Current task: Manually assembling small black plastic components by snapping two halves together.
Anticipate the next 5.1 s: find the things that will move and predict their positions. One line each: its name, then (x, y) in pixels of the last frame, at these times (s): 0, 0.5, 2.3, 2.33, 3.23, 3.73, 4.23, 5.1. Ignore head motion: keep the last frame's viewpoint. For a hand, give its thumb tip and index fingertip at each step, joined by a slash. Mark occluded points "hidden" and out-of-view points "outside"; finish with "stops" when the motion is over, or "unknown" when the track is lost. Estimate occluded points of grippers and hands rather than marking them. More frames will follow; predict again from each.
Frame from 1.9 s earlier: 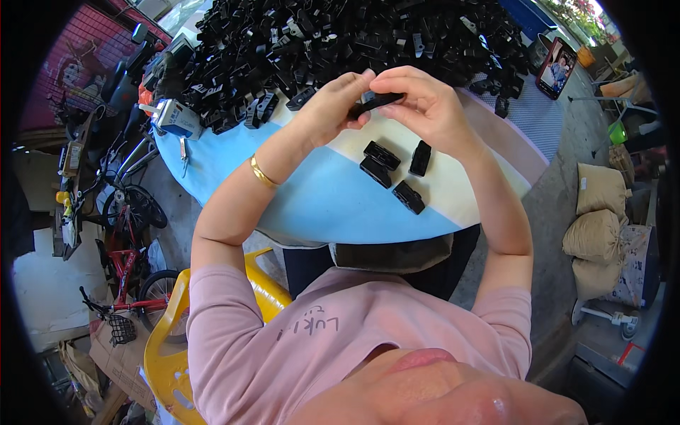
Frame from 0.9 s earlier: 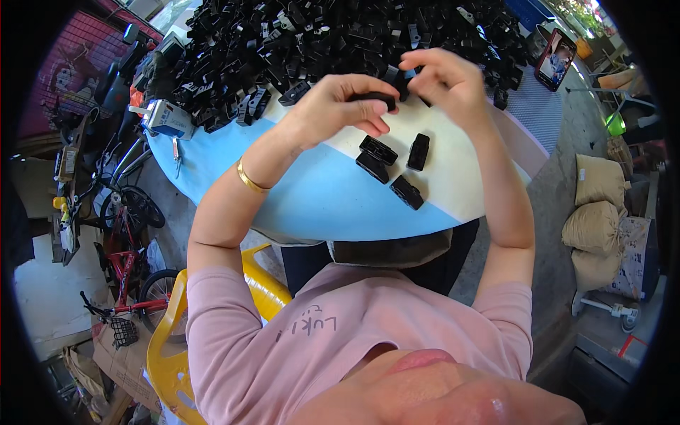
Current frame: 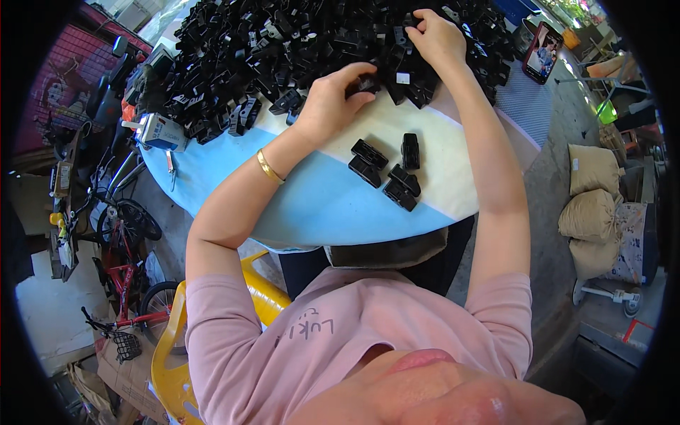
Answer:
black plastic clip: (364, 84) (357, 87) (379, 160) (380, 160) (385, 165) (385, 165) (385, 165) hidden
black plastic clip: hidden hidden hidden hidden (367, 97) (363, 102) (367, 98) (392, 159)
left hand: (370, 98)/(375, 72) (353, 94)/(364, 80) (391, 168)/(401, 154) (391, 173)/(401, 160) (356, 91)/(362, 85) (360, 84)/(375, 82) (380, 120)/(376, 86) (328, 98)/(326, 85)
right hand: (409, 27)/(418, 17) (371, 90)/(354, 73) (444, 49)/(444, 36) (441, 52)/(441, 38) (374, 93)/(365, 87) (372, 97)/(382, 95) (374, 94)/(389, 90) (353, 72)/(345, 58)

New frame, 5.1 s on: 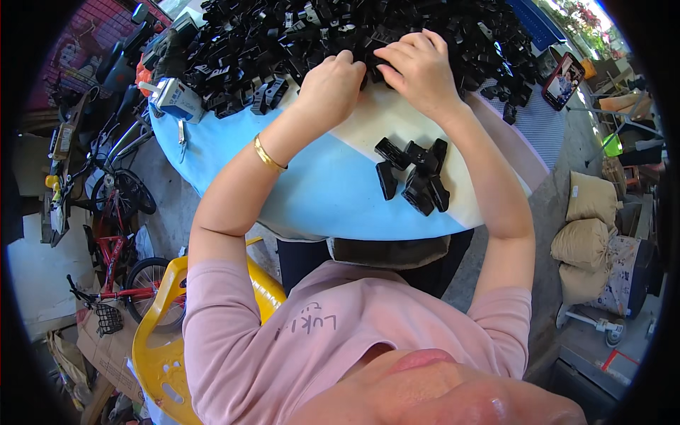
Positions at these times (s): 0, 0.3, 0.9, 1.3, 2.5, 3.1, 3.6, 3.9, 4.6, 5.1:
black plastic clip: hidden (378, 70) (387, 66) (408, 95) (422, 141) stops
black plastic clip: hidden hidden hidden hidden (382, 83) (390, 76) (422, 191) (411, 221) stops
black plastic clip: hidden hidden hidden hidden hidden hidden hidden hidden (379, 76) (376, 91)
black plastic clip half: hidden hidden hidden hidden hidden hidden hidden hidden (413, 54) (388, 115)
left hand: (356, 91)/(356, 78) (367, 74)/(371, 59) (384, 69)/(386, 51) (414, 116)/(425, 98) (376, 65)/(389, 70) (393, 82)/(385, 68) (417, 206)/(439, 180) (350, 115)/(339, 97) (370, 66)/(384, 73) (375, 71)/(392, 87)
right hand: (385, 70)/(380, 55) (408, 60)/(405, 46) (387, 83)/(397, 52) (438, 55)/(443, 43) (407, 90)/(409, 83) (404, 90)/(407, 76) (412, 71)/(409, 61) (415, 71)/(407, 59) (419, 69)/(419, 52) (412, 92)/(408, 88)

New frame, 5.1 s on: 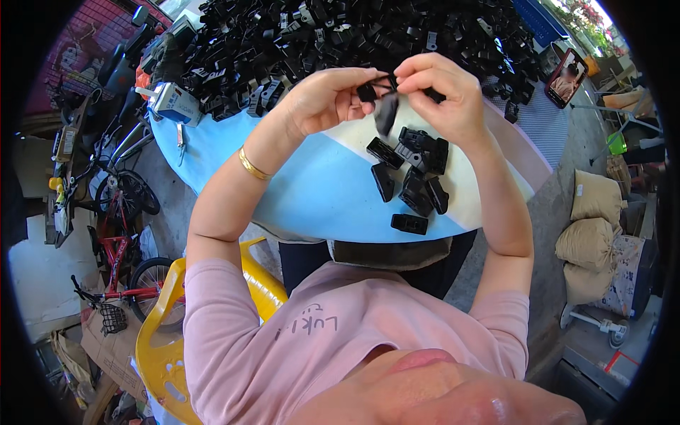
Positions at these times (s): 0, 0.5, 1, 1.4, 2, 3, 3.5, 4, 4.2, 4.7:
black plastic clip: (374, 88) (368, 77) (377, 102) (386, 97) (391, 100) (395, 133) stops
black plastic clip half: (386, 113) (384, 158) (407, 82) (384, 95) hidden hidden hidden hidden hidden hidden
black plastic clip: hidden hidden hidden hidden hidden hidden (379, 66) (381, 62) (380, 67) (370, 120)
left hand: (372, 68)/(389, 84) (359, 58)/(374, 68) (375, 77)/(393, 93) (367, 76)/(385, 94) (388, 94)/(396, 98) (382, 91)/(367, 62) (376, 77)/(376, 57) (382, 80)/(379, 43) (375, 69)/(373, 45) (384, 129)/(399, 108)
right hand: (410, 89)/(406, 85) (391, 174)/(383, 146) (403, 96)/(398, 65) (387, 109)/(382, 83) (387, 118)/(375, 85) (398, 42)/(393, 25) (411, 46)/(407, 29) (396, 75)/(397, 55) (385, 83)/(388, 57) (507, 36)/(507, 30)

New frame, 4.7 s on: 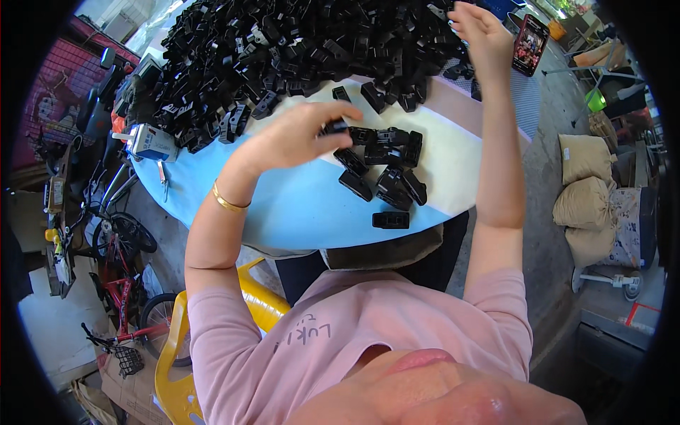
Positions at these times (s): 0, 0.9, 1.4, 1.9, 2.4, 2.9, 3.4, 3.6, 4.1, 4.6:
black plastic clip: (334, 129) (298, 161) stops
black plastic clip: hidden (337, 90) (339, 80) (345, 76) (327, 88) (344, 149) stops
left hand: (350, 134)/(361, 110) (347, 110)/(335, 89) (343, 93)/(334, 73) (338, 83)/(336, 66) (332, 81)/(336, 67) (368, 111)/(380, 91) (345, 89)/(339, 87) (330, 73)/(344, 80) (337, 84)/(336, 63) (338, 83)/(340, 63)
right hand: (459, 16)/(457, 11) (380, 56)/(371, 45) (358, 88)/(348, 71) (358, 86)/(358, 51) (343, 93)/(340, 64) (381, 25)/(380, 14) (367, 65)/(356, 51) (353, 90)/(346, 71) (354, 90)/(356, 75) (353, 92)/(356, 71)

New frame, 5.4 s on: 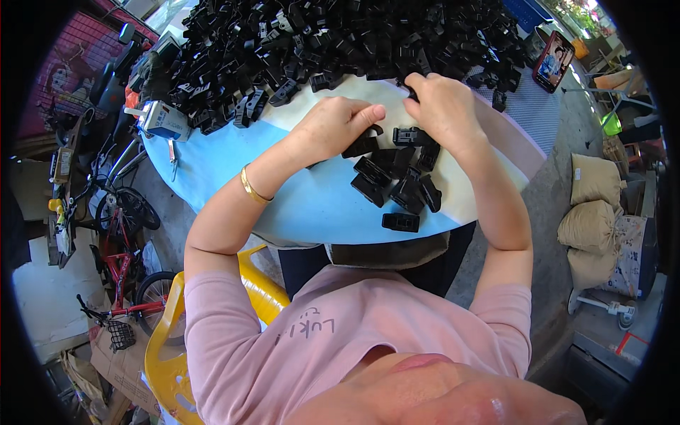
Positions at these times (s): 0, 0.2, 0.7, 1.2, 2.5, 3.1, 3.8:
black plastic clip: hidden (409, 80) (360, 73) (355, 78) (352, 80) (373, 143) (373, 143)
left hand: (379, 117)/(374, 117) (368, 86)/(371, 86) (346, 62)/(361, 64) (345, 64)/(362, 65) (359, 76)/(362, 65) (352, 102)/(353, 84) (327, 87)/(338, 73)
right hand: (406, 101)/(413, 81) (407, 94)/(407, 69) (373, 87)/(365, 55) (391, 78)/(385, 64) (383, 74)/(381, 62) (375, 26)/(371, 13) (382, 66)/(377, 59)

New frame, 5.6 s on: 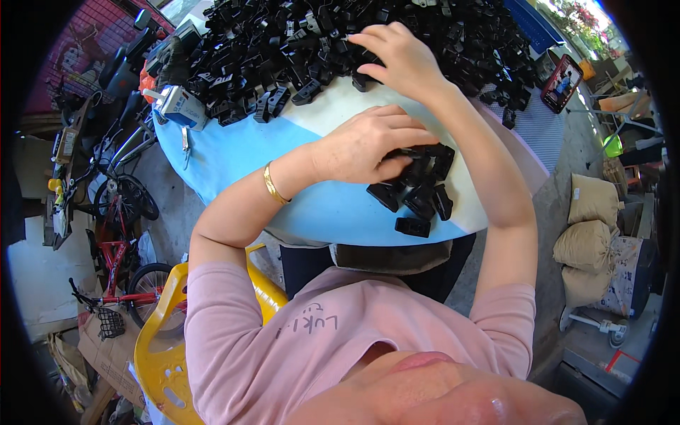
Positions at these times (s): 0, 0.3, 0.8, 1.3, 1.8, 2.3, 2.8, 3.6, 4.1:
black plastic clip: hidden (366, 37) (394, 68) (388, 66) (382, 73) (384, 65) (384, 73) hidden hidden
left hand: (405, 153)/(427, 137) (381, 86)/(378, 73) (387, 87)/(383, 63) (365, 64)/(383, 61) (360, 67)/(372, 63) (374, 77)/(378, 67) (389, 86)/(382, 63) (397, 114)/(396, 88) (360, 86)/(346, 60)
right hand: (374, 61)/(363, 36) (372, 47)/(361, 19) (391, 73)/(389, 50) (410, 76)/(405, 47) (395, 89)/(382, 63) (396, 80)/(395, 52) (394, 86)/(393, 57) (404, 41)/(415, 33) (393, 91)/(399, 80)

